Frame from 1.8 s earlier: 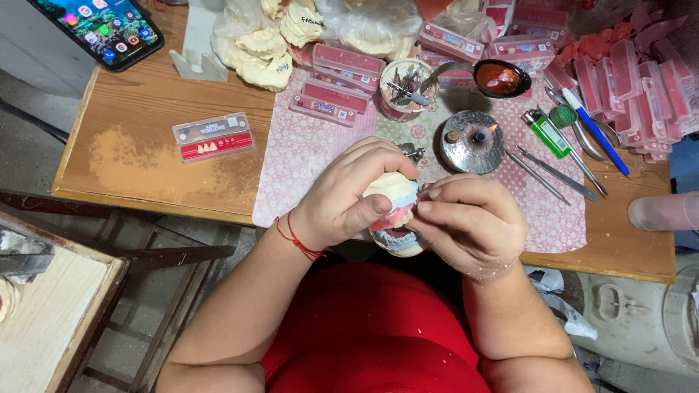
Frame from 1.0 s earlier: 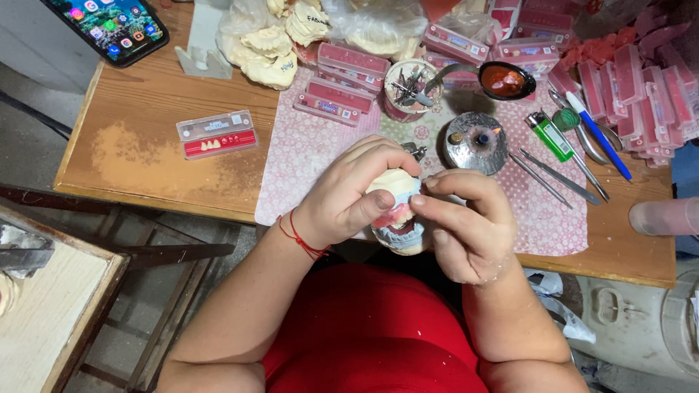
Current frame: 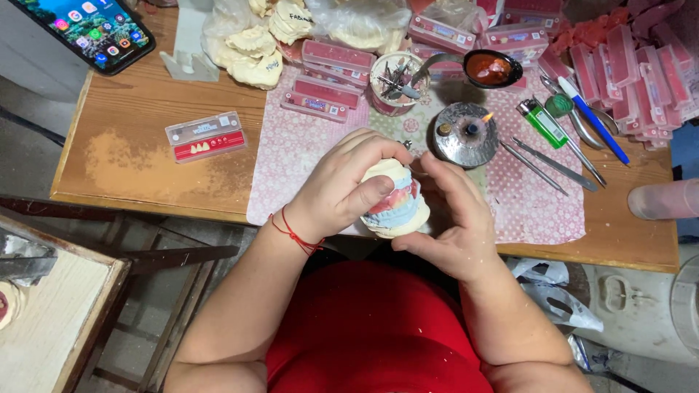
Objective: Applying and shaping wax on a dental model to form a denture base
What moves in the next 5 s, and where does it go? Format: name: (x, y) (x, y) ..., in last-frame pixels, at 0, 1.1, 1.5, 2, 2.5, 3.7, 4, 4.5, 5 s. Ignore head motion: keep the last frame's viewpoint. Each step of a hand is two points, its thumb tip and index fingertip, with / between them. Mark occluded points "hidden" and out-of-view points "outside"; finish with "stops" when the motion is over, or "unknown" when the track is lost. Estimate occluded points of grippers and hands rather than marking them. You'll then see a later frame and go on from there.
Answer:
dental model on metal articulator: (393, 199) (405, 197) (404, 198) (399, 198) (398, 198) (382, 196) (393, 205) (392, 209) (388, 183)
double-ended metal wax spatula: (533, 167) (533, 167) (533, 167) (533, 167) (533, 167) (529, 165) (528, 170) (585, 158) (548, 141)
left hand: (391, 184)/(406, 158) (419, 220)/(413, 160) (417, 223)/(412, 161) (413, 223)/(408, 164) (414, 224)/(407, 163) (401, 233)/(372, 150) (412, 247)/(383, 158) (404, 259)/(375, 155) (375, 199)/(366, 132)
right hand: (397, 242)/(432, 157) (404, 237)/(432, 195) (402, 236)/(433, 196) (403, 238)/(424, 205) (403, 237)/(424, 206) (538, 179)/(544, 174) (539, 182)/(538, 177) (583, 180)/(563, 157) (553, 136)/(533, 127)

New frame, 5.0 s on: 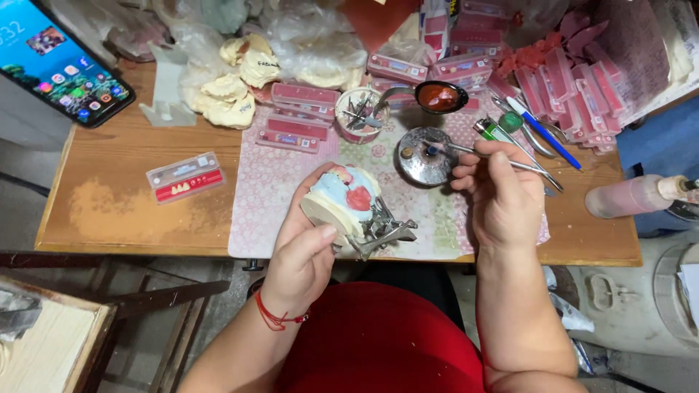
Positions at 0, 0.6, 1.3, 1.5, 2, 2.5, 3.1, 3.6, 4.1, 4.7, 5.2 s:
dental model on metal articulator: (352, 209) (368, 194) (373, 183) (373, 185) (378, 196) stops
double-ended metal wax spatula: (494, 157) (507, 128) (514, 125) (500, 143) (497, 161) (462, 182) (470, 185) (460, 184) stops
left hand: (338, 225)/(329, 164) (367, 228)/(345, 150) (365, 207)/(352, 133) (368, 209)/(351, 133) (372, 225)/(365, 140) (362, 221)/(366, 142) (363, 220)/(365, 144) (361, 223)/(363, 143) stops
right hand: (498, 153)/(481, 145) (539, 125)/(512, 121) (541, 115)/(515, 118) (523, 130)/(497, 136) (532, 149)/(503, 154) (494, 171)/(469, 176) (495, 178)/(475, 181) (492, 180)/(467, 183) (495, 178)/(467, 182) (494, 180)/(469, 183) (494, 186)/(467, 184)

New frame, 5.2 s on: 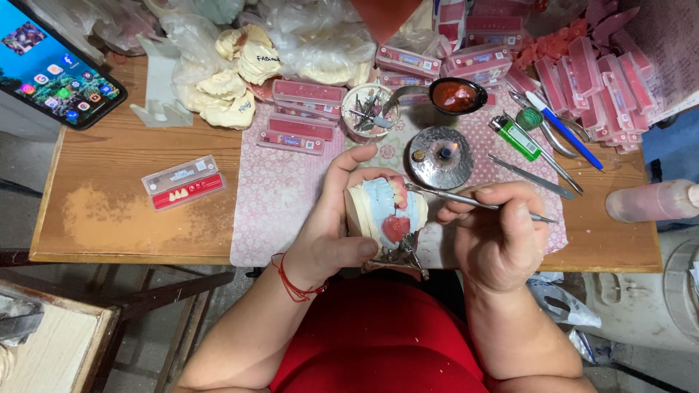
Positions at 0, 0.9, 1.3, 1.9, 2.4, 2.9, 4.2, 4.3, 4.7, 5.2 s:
double-ended metal wax spatula: (481, 204) (508, 168) (514, 170) (512, 169) (468, 230) (469, 228) (470, 257) (470, 254) (512, 198) (510, 169)
right hand: (516, 204)/(485, 198) (525, 159)/(501, 160) (532, 159)/(507, 161) (521, 165)/(508, 162) (489, 245)/(459, 225) (493, 248)/(464, 222) (472, 279)/(454, 241) (471, 272)/(452, 238) (522, 201)/(504, 177) (519, 158)/(503, 158)

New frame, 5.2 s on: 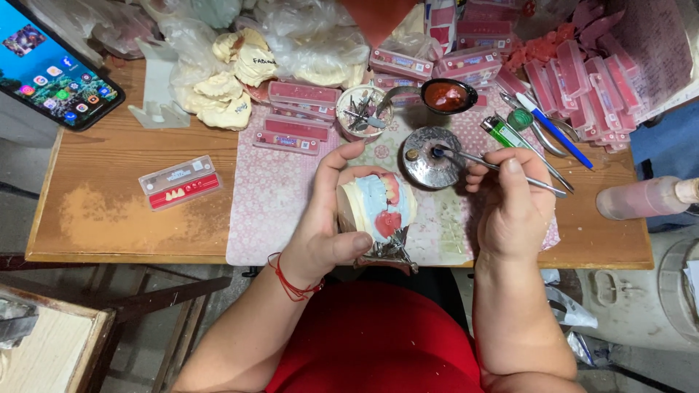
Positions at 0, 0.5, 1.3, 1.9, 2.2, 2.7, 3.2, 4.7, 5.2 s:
double-ended metal wax spatula: (500, 170) (490, 213) (480, 212) (475, 218) (471, 216) (471, 213) (472, 207) (496, 217) (438, 232)
left hand: (364, 241)/(358, 149) (374, 250)/(363, 152) (371, 254)/(362, 153) (371, 253)/(362, 152) (370, 252)/(363, 152) (371, 256)/(365, 153) (369, 255)/(365, 155) (392, 269)/(326, 164) (409, 251)/(348, 207)
right hand: (508, 159)/(493, 160) (505, 220)/(487, 206) (500, 219)/(480, 207) (494, 228)/(470, 215) (490, 228)/(463, 212) (490, 226)/(461, 201) (493, 218)/(463, 195) (508, 235)/(481, 221) (377, 272)/(425, 231)

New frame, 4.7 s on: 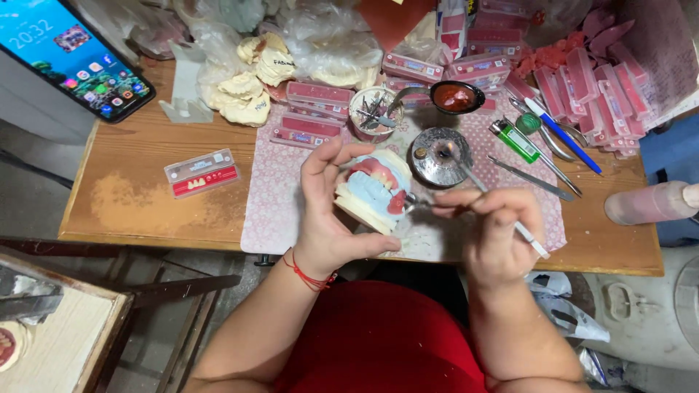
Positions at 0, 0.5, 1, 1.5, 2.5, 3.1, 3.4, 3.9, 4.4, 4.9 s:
dental model on metal articulator: (375, 192) (381, 207) (384, 224) (387, 233) (361, 209) (378, 189) (378, 199) (365, 200) stops
double-ended metal wax spatula: (497, 201) (441, 216) (445, 216) (441, 217) (436, 233) (476, 216) (542, 180) (533, 185) (528, 223) (492, 201)
left hand: (394, 247)/(336, 145) (412, 234)/(355, 183) (354, 207)/(379, 177) (366, 209)/(394, 190) (353, 172)/(330, 128) (397, 153)/(391, 111) (415, 174)/(428, 134) (405, 181)/(419, 157) (398, 176)/(412, 156) (404, 166)/(414, 158)
right hand: (507, 216)/(482, 206) (380, 253)/(429, 216) (385, 275)/(439, 229) (386, 279)/(434, 232) (359, 287)/(411, 255) (425, 305)/(449, 225) (527, 198)/(513, 179) (524, 186)/(529, 170) (505, 211)/(506, 204) (495, 202)/(487, 187)

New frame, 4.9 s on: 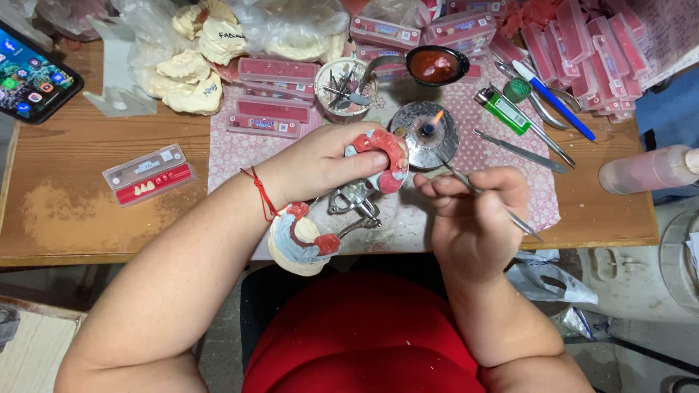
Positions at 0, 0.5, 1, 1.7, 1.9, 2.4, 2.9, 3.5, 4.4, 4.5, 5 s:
double-ended metal wax spatula: (487, 196) (472, 200) (471, 223) (461, 221) (461, 222) (461, 222) (456, 221) (453, 217) (468, 213) (469, 212) (463, 216)
right hand: (490, 198)/(480, 179) (455, 195)/(475, 192) (431, 194)/(459, 204) (426, 196)/(456, 206) (425, 197)/(455, 207) (426, 195)/(454, 204) (421, 194)/(451, 204) (421, 194)/(452, 206) (422, 183)/(459, 197) (421, 179)/(459, 195) (414, 178)/(450, 194)

